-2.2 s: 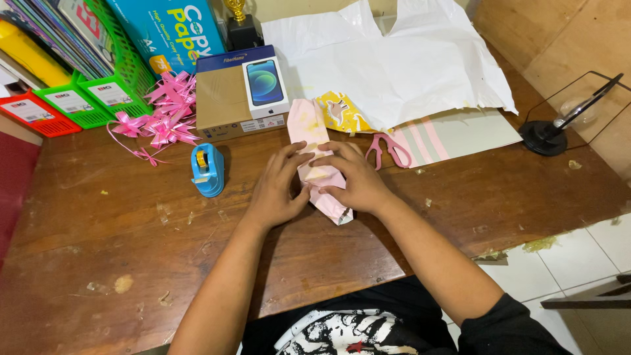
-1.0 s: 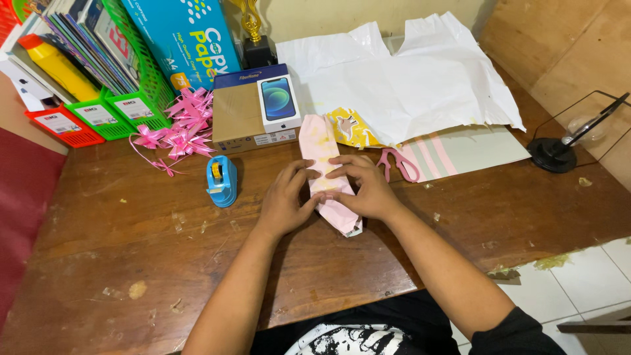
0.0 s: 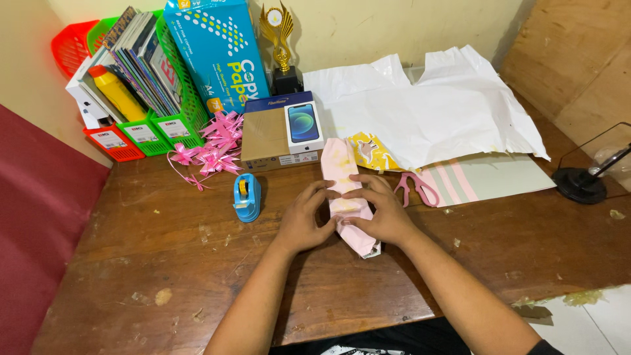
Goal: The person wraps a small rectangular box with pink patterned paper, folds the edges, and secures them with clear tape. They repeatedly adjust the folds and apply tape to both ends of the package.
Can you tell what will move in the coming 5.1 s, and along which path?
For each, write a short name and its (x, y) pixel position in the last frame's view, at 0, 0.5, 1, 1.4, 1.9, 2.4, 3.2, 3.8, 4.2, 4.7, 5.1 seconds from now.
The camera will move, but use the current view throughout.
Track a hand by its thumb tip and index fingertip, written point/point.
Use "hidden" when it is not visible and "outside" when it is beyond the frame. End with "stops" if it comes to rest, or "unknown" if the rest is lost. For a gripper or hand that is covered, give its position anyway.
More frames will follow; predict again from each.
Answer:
left hand: (338, 218)/(335, 196) (334, 218)/(336, 196) (335, 216)/(338, 194) (337, 214)/(331, 192) (338, 239)/(342, 225) (332, 244)/(344, 234) (334, 208)/(325, 198) (332, 212)/(331, 201) stops
right hand: (346, 222)/(345, 199) (347, 222)/(345, 197) (343, 219)/(345, 196) (338, 216)/(346, 192) (341, 213)/(330, 189) stops

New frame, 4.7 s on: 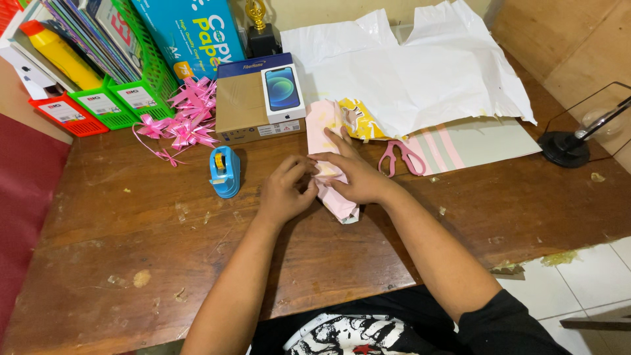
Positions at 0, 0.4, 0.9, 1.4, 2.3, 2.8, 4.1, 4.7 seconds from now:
left hand: (314, 181)/(314, 170) (319, 181)/(314, 169) (316, 184)/(313, 169) (325, 184)/(314, 170) (324, 183)/(314, 172) (321, 182)/(314, 170) (324, 179)/(303, 175) (318, 180)/(304, 181)

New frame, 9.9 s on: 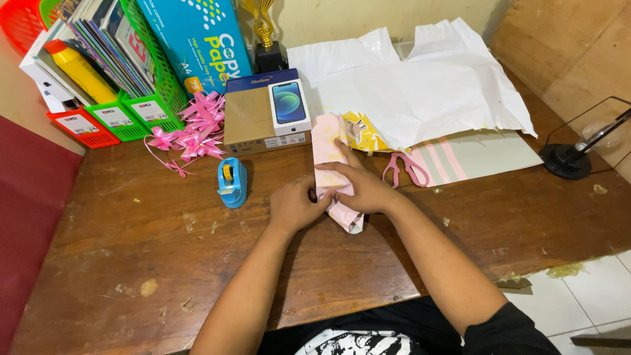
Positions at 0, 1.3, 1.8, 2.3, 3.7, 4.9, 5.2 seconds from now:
left hand: (334, 196)/(319, 192) (332, 195)/(318, 191) (326, 191)/(313, 181) (331, 196)/(319, 187) (359, 219)/(347, 205) (349, 208)/(340, 204) (343, 206)/(335, 208)
right hand: (335, 198)/(318, 168) (337, 196)/(317, 168) (338, 197)/(318, 168) (344, 186)/(329, 167) (361, 204)/(355, 200) (353, 194)/(348, 186) (359, 194)/(347, 185)

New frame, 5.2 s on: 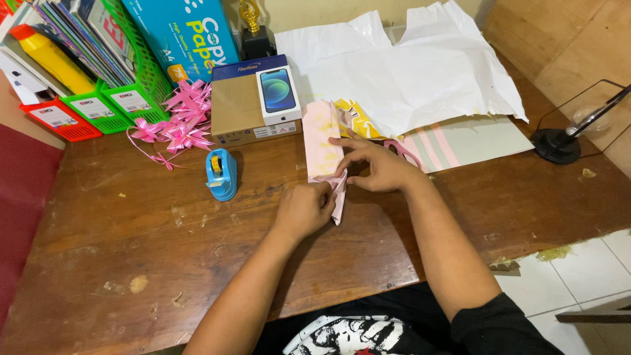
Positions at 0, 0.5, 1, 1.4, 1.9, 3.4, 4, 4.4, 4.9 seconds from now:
left hand: (335, 198)/(327, 200) (334, 196)/(326, 196) (333, 195)/(323, 196) (332, 193)/(322, 196) (329, 193)/(317, 198) (316, 183)/(303, 171) (322, 184)/(306, 168) stops
right hand: (351, 185)/(339, 176) (343, 186)/(345, 174) (338, 186)/(333, 158) (339, 188)/(333, 158) (337, 187)/(332, 156) stops

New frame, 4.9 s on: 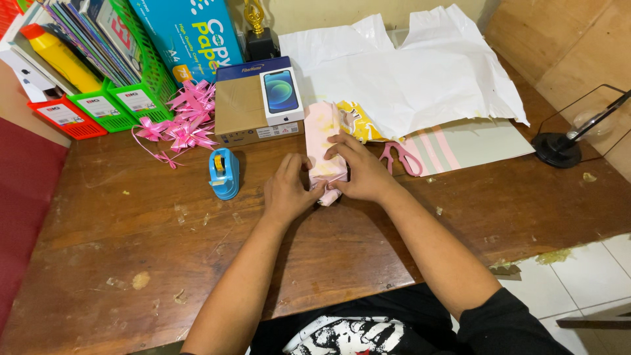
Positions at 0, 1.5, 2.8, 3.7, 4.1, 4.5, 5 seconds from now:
right hand: (331, 186)/(329, 160) (328, 186)/(324, 155) (331, 185)/(315, 159) (330, 188)/(319, 149) (330, 188)/(319, 150) (329, 188)/(318, 149) (327, 187)/(324, 140)

